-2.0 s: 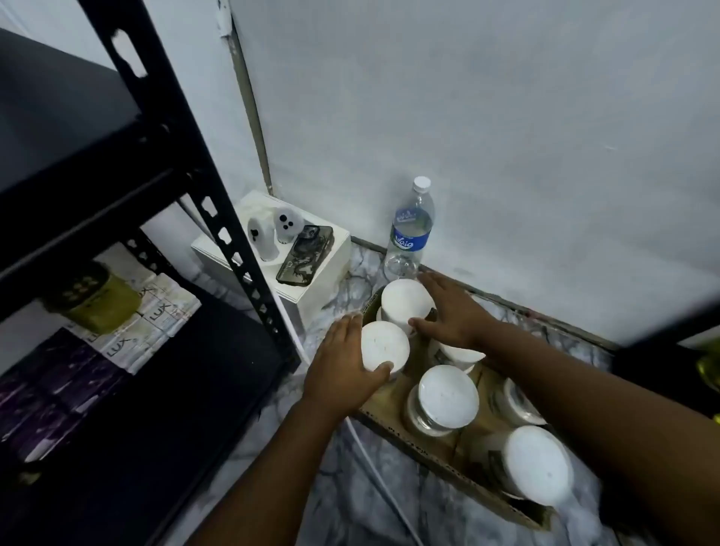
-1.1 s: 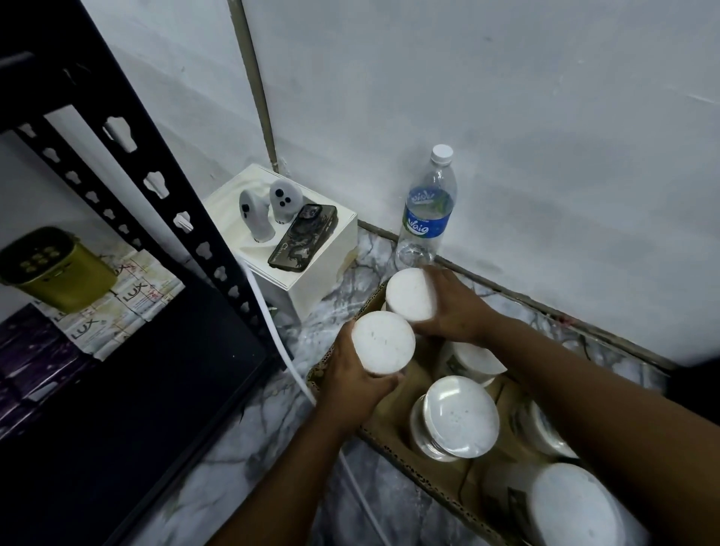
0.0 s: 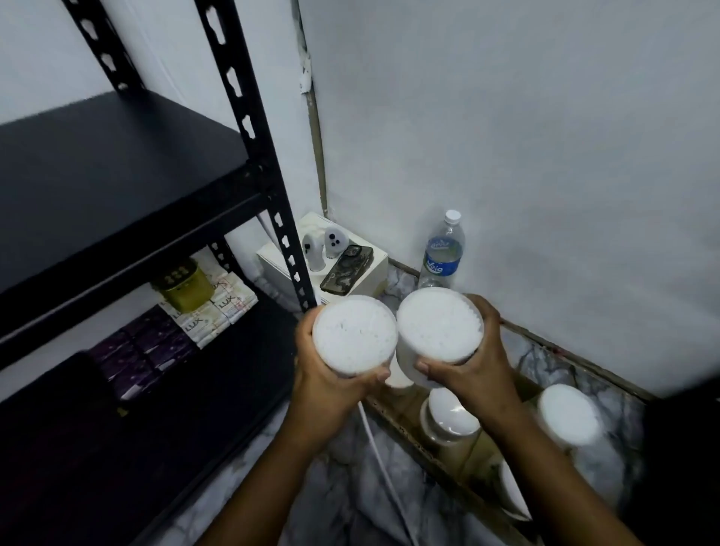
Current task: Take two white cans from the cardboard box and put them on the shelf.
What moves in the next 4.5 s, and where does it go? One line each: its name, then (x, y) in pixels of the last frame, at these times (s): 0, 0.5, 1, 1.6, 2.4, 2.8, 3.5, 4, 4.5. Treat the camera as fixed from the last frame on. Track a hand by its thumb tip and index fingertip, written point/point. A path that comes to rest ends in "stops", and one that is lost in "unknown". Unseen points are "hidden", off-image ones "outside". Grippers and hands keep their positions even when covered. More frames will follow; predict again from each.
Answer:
white cylindrical can: (356, 338) (191, 347) hidden hidden hidden hidden hidden outside hidden
white cylindrical can: (439, 330) (325, 346) hidden hidden hidden outside outside outside outside
left hand: (391, 376)/(332, 308) (241, 419)/(94, 292) unknown
right hand: (416, 370)/(459, 295) (276, 433)/(362, 258) unknown

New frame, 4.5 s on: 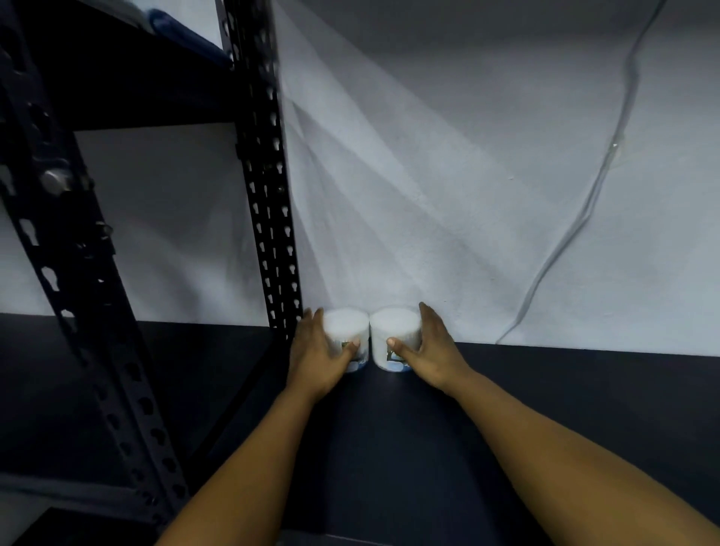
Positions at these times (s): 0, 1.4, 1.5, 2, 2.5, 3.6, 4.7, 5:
left hand: (355, 339)/(316, 306) outside/(623, 431) outside/(680, 458) outside unknown
right hand: (388, 341)/(422, 302) outside outside unknown

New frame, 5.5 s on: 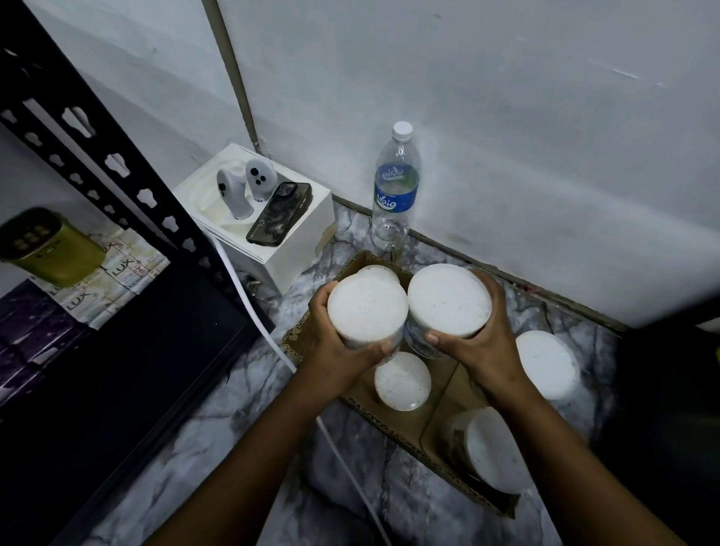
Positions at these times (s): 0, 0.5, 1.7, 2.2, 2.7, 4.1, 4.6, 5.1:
white cylindrical can: (367, 312) (319, 310) outside hidden hidden hidden hidden hidden
white cylindrical can: (448, 305) (418, 310) (172, 471) hidden hidden hidden hidden hidden
left hand: (393, 349)/(340, 285) (355, 351)/(301, 277) outside unknown
right hand: (425, 337)/(463, 270) (386, 354)/(434, 267) outside/(287, 228) unknown

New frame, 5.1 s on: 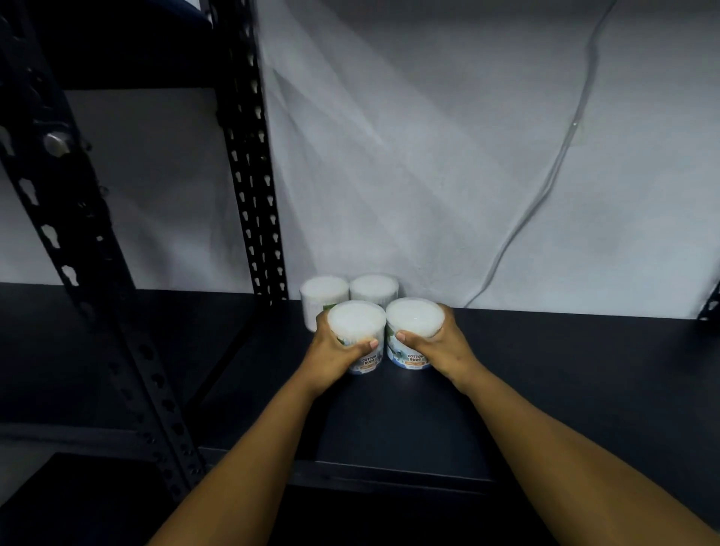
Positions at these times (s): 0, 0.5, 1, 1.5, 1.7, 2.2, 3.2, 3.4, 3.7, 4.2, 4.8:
white cylindrical can: (413, 331) (413, 321) (413, 318) (412, 316) (411, 316) (411, 318) (411, 318) (411, 318) (411, 318) (411, 318) hidden
left hand: (377, 342)/(342, 307) (376, 332)/(344, 300) (375, 328)/(344, 296) (375, 328)/(345, 296) (374, 330)/(342, 295) (365, 348)/(327, 309) (501, 414)/(461, 356) (586, 450)/(530, 379) outside/(688, 429) outside outside
right hand: (397, 335)/(423, 305) (397, 325)/(424, 298) (397, 321)/(424, 293) (396, 320)/(424, 295) (397, 322)/(424, 295) (405, 351)/(435, 314) (561, 425)/(584, 375) (675, 469)/(694, 409) outside outside outside

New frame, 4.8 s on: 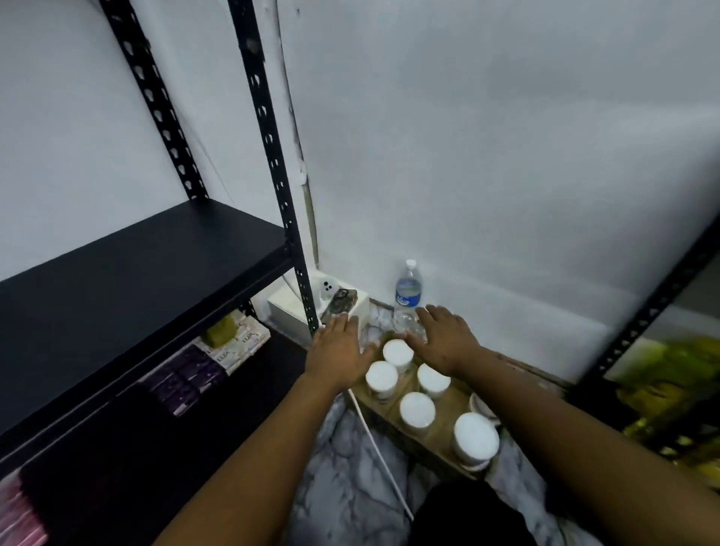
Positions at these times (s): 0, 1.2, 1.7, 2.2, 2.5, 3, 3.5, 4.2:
white cylindrical can: (475, 438) (479, 431) (476, 432) (457, 407) (449, 392) (457, 381) (440, 374) (414, 350)
white cylindrical can: hidden (495, 393) (497, 394) (494, 391) (491, 392) (497, 389) (487, 384) (463, 356)
left hand: (375, 338)/(354, 311) (496, 467)/(469, 411) (485, 467)/(458, 413) (470, 438)/(441, 391) (464, 421)/(437, 380) (466, 405)/(445, 375) (455, 400)/(427, 364) (433, 376)/(396, 338)
right hand: (405, 331)/(418, 306) (484, 406)/(506, 376) (483, 408)/(512, 381) (480, 407)/(508, 379) (475, 409)/(505, 378) (484, 404)/(507, 376) (475, 403)/(495, 369) (449, 376)/(472, 337)

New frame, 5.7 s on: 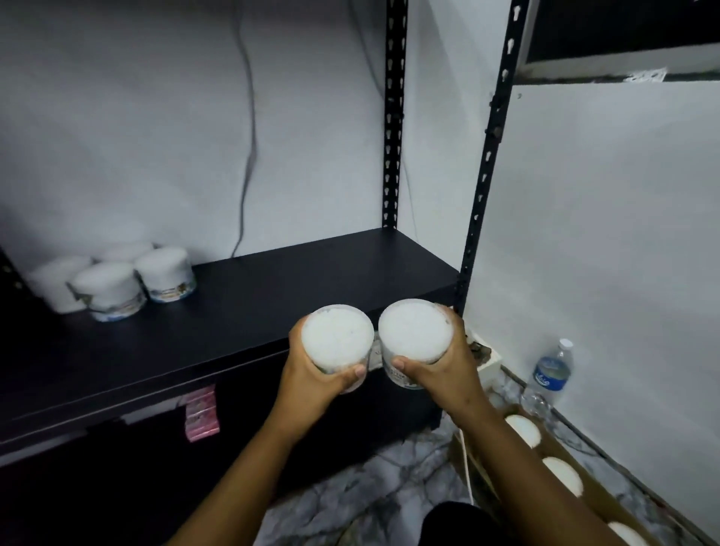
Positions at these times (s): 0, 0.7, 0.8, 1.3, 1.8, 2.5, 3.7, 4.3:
white cylindrical can: (338, 343) (159, 330) (150, 325) (152, 311) (157, 292) (170, 273) (172, 268) (159, 263)
white cylindrical can: (415, 338) (255, 310) (245, 305) (217, 298) (211, 279) (218, 261) (212, 258) (206, 257)
left hand: (364, 371)/(323, 315) (185, 342)/(140, 303) (175, 337)/(132, 299) (181, 316)/(134, 289) (182, 294)/(140, 274) (190, 276)/(157, 258) (184, 271)/(153, 245) (186, 274)/(155, 249)
right hand: (393, 363)/(426, 306) (235, 328)/(273, 274) (225, 321)/(259, 272) (203, 309)/(227, 270) (200, 288)/(220, 257) (203, 267)/(227, 242) (213, 265)/(235, 234) (218, 269)/(240, 238)

